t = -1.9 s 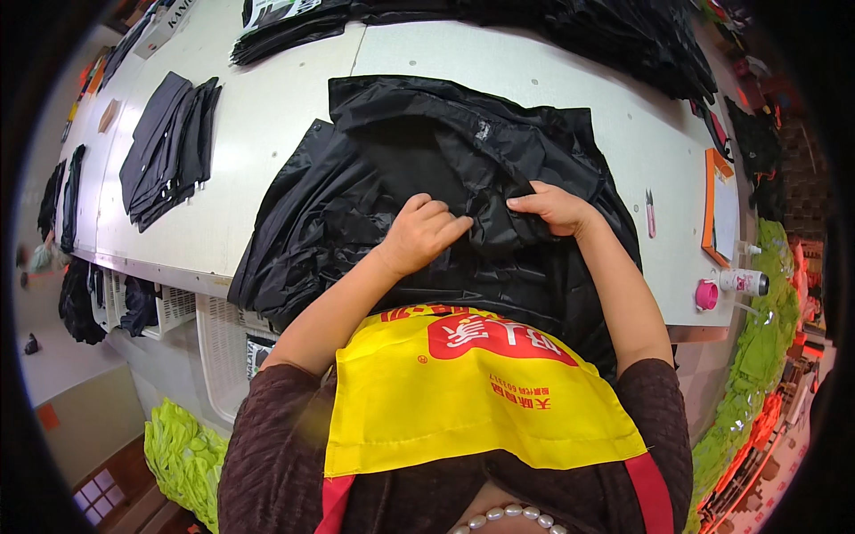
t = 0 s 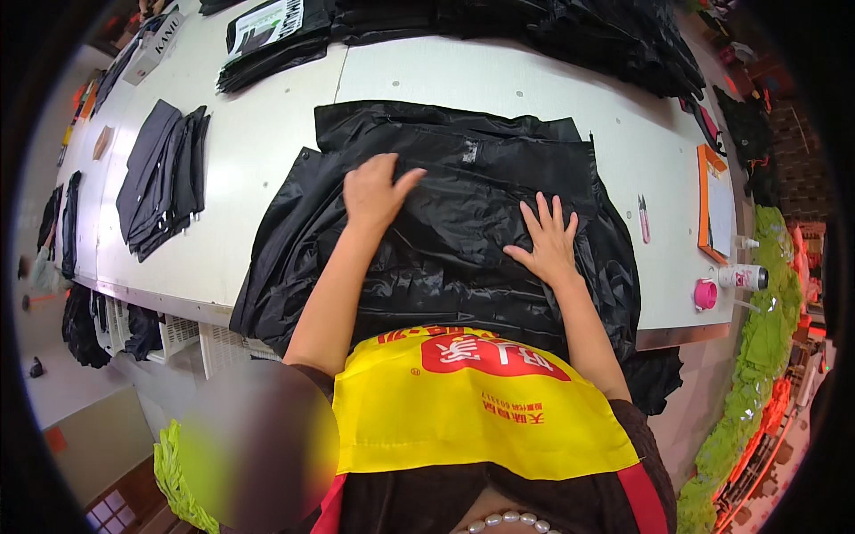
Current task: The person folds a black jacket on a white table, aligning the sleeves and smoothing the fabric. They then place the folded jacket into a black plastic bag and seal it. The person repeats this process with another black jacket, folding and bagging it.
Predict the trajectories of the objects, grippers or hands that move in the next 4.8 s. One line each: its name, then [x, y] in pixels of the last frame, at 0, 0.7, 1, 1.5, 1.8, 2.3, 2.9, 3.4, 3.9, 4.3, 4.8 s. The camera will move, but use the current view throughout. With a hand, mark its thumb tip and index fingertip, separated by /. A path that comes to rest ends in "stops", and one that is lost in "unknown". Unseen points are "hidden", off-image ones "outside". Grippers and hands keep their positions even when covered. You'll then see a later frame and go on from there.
left hand: [420, 172]/[395, 159] [323, 149]/[316, 141] [362, 160]/[353, 157] [366, 159]/[359, 138] [440, 193]/[458, 163] [452, 173]/[442, 146] [447, 217]/[443, 183] [424, 187]/[423, 181] [445, 215]/[448, 204] [451, 212]/[450, 197] [455, 192]/[448, 180]
right hand: [509, 249]/[527, 205] [533, 232]/[545, 207] [567, 215]/[605, 208] [508, 221]/[497, 188] [478, 232]/[474, 197] [458, 183]/[464, 147] [503, 252]/[488, 234] [477, 210]/[483, 160] [466, 227]/[459, 189] [472, 208]/[470, 202] [471, 193]/[476, 190]

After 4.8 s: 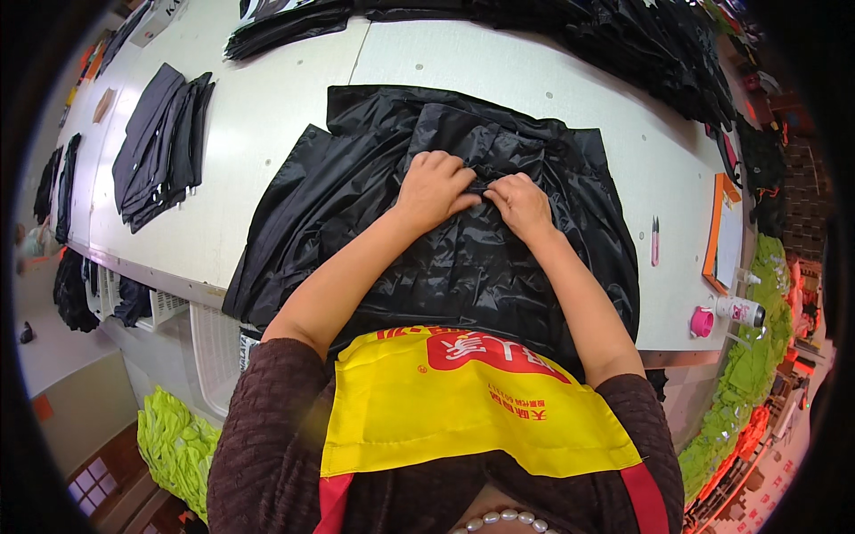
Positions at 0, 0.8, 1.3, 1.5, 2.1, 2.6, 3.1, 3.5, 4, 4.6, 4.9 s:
black jacket: [452, 238] [439, 226] [454, 216] [457, 213] [457, 211] [452, 204] [444, 191] [460, 201] [469, 210] [479, 209] [481, 213]
left hand: [472, 191]/[467, 177] [472, 176]/[470, 164] [474, 158]/[476, 145] [482, 147]/[487, 128] [476, 152]/[487, 139] [483, 142]/[490, 128] [485, 118]/[481, 115] [485, 107]/[478, 105] [531, 127]/[525, 121] [536, 134]/[535, 126] [537, 137]/[538, 124]
right hand: [489, 193]/[493, 190] [487, 176]/[491, 162] [492, 161]/[495, 147] [495, 149]/[499, 143] [502, 124]/[506, 117] [491, 106]/[496, 100] [474, 92]/[474, 89] [529, 119]/[534, 115] [534, 119]/[540, 118] [559, 115]/[559, 115] [557, 142]/[560, 134]

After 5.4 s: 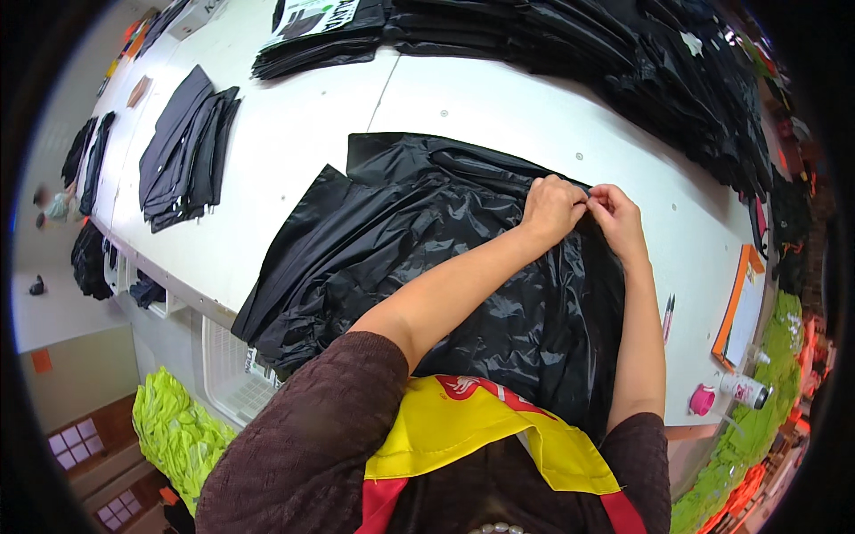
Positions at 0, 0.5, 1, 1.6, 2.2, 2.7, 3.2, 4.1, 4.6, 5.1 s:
black jacket: [448, 247] [425, 245] [444, 270] [424, 283] [439, 285] [474, 298] [467, 306] [509, 295] [525, 307] [524, 304]
pink thread snips: [668, 318] [668, 318] [668, 318] [672, 318] [662, 334] [615, 355] [602, 352] [652, 250] [655, 245] [679, 259]
left hand: [583, 207]/[581, 200] [531, 170]/[529, 175] [348, 168]/[318, 153] [338, 218]/[336, 210] [343, 202]/[338, 193] [312, 300]/[292, 273] [316, 320]/[314, 308] [560, 231]/[574, 195] [605, 250]/[599, 231] [614, 251]/[606, 243]
right hand: [590, 202]/[592, 194] [591, 200]/[594, 196] [605, 209]/[608, 204] [668, 313]/[681, 309] [664, 326]/[658, 330] [579, 358]/[614, 349] [583, 341]/[605, 330] [625, 242]/[627, 234] [625, 244]/[623, 246] [663, 256]/[648, 266]

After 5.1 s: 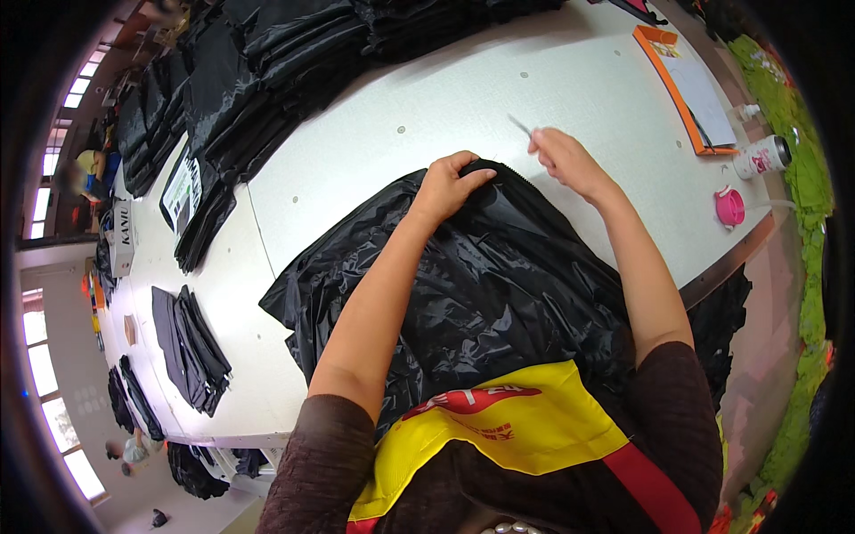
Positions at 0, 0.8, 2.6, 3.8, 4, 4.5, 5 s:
black jacket: [454, 287] [458, 290] [350, 365] [342, 292] [327, 308] [315, 316] [322, 301]
pink thread snips: [524, 129] [542, 146] hidden [492, 285] [371, 356] [301, 345] [322, 336]
left hand: [492, 175]/[483, 174] [491, 182]/[480, 165] [51, 372]/[57, 333] [319, 376]/[308, 369] [302, 378]/[315, 369] [333, 375]/[343, 369] [336, 385]/[335, 370]
right hand: [534, 135]/[534, 155] [538, 160]/[551, 171] unknown

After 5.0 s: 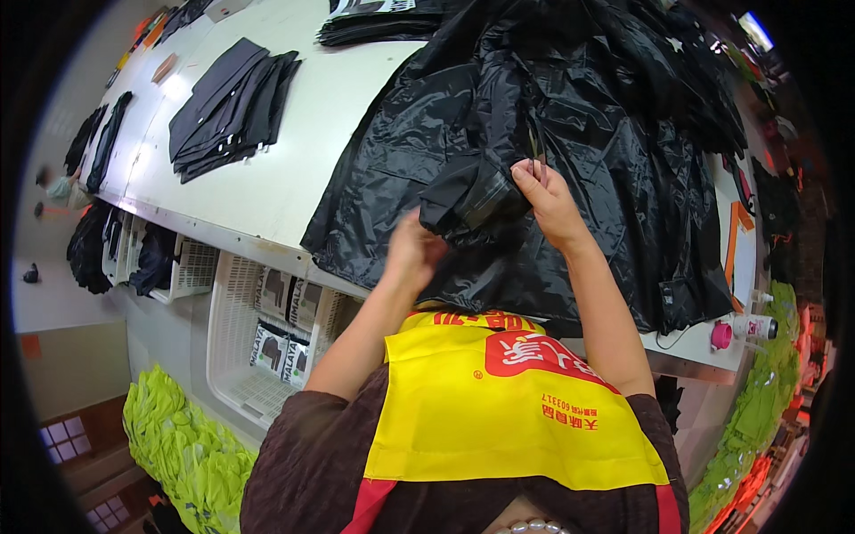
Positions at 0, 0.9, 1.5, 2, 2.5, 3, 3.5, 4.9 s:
black jacket: [541, 140] [537, 166] [533, 169] [528, 165] [502, 173] [501, 178] [485, 195] [453, 190]
pink thread snips: [537, 155] [539, 201] [529, 207] [551, 205] [549, 227] [575, 252] [370, 287] [382, 274]
left hand: [427, 218]/[433, 207] [491, 204]/[498, 213] [491, 207]/[499, 214] [478, 210]/[469, 195] [433, 202]/[434, 196] [361, 278]/[351, 259] [312, 290]/[302, 276] [326, 286]/[336, 287]
right hand: [514, 172]/[509, 180] [511, 208]/[517, 202] [520, 216]/[519, 212] [495, 245]/[508, 234] [516, 241]/[523, 234] [557, 268]/[572, 257] [377, 296]/[380, 280] [379, 282]/[387, 279]

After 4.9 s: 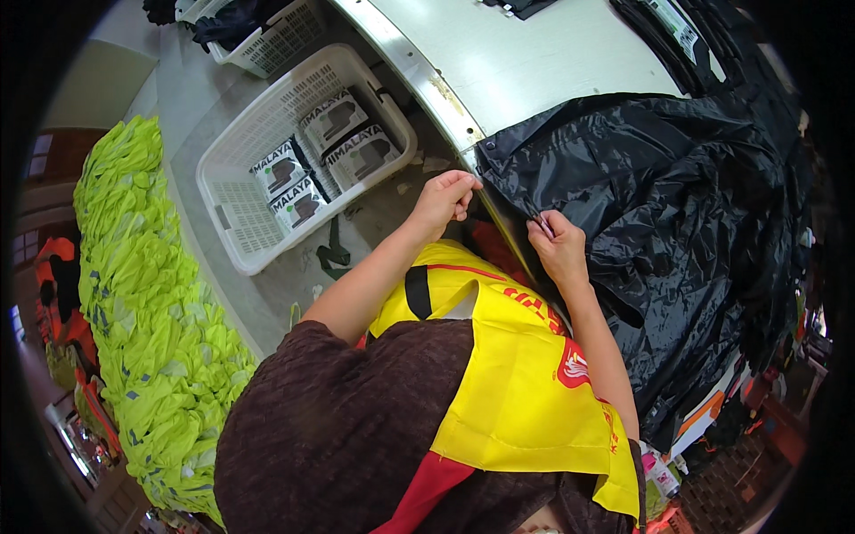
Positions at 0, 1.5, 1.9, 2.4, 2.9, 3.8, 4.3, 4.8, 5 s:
black jacket: [661, 234] [652, 232] [658, 230] [674, 241] [683, 245] [644, 246] [663, 259] [688, 291] [693, 296]
pink thread snips: [540, 222] [507, 203] [542, 197] [550, 200] [571, 187] [610, 424] [642, 407] [663, 380] [656, 386]
left hand: [471, 179]/[478, 188] [432, 190]/[418, 176] [489, 181]/[496, 180] [501, 187]/[500, 197] [527, 174]/[525, 173] [618, 208]/[622, 191] [641, 344]/[647, 333] [666, 345]/[668, 339] [650, 363]/[656, 357]
right hand: [532, 226]/[538, 228] [499, 224]/[521, 215] [523, 207]/[532, 210] [534, 205]/[539, 210] [550, 199]/[553, 202] [612, 420]/[610, 420] [641, 406]/[645, 404] [652, 372]/[650, 368] [646, 380]/[647, 373]

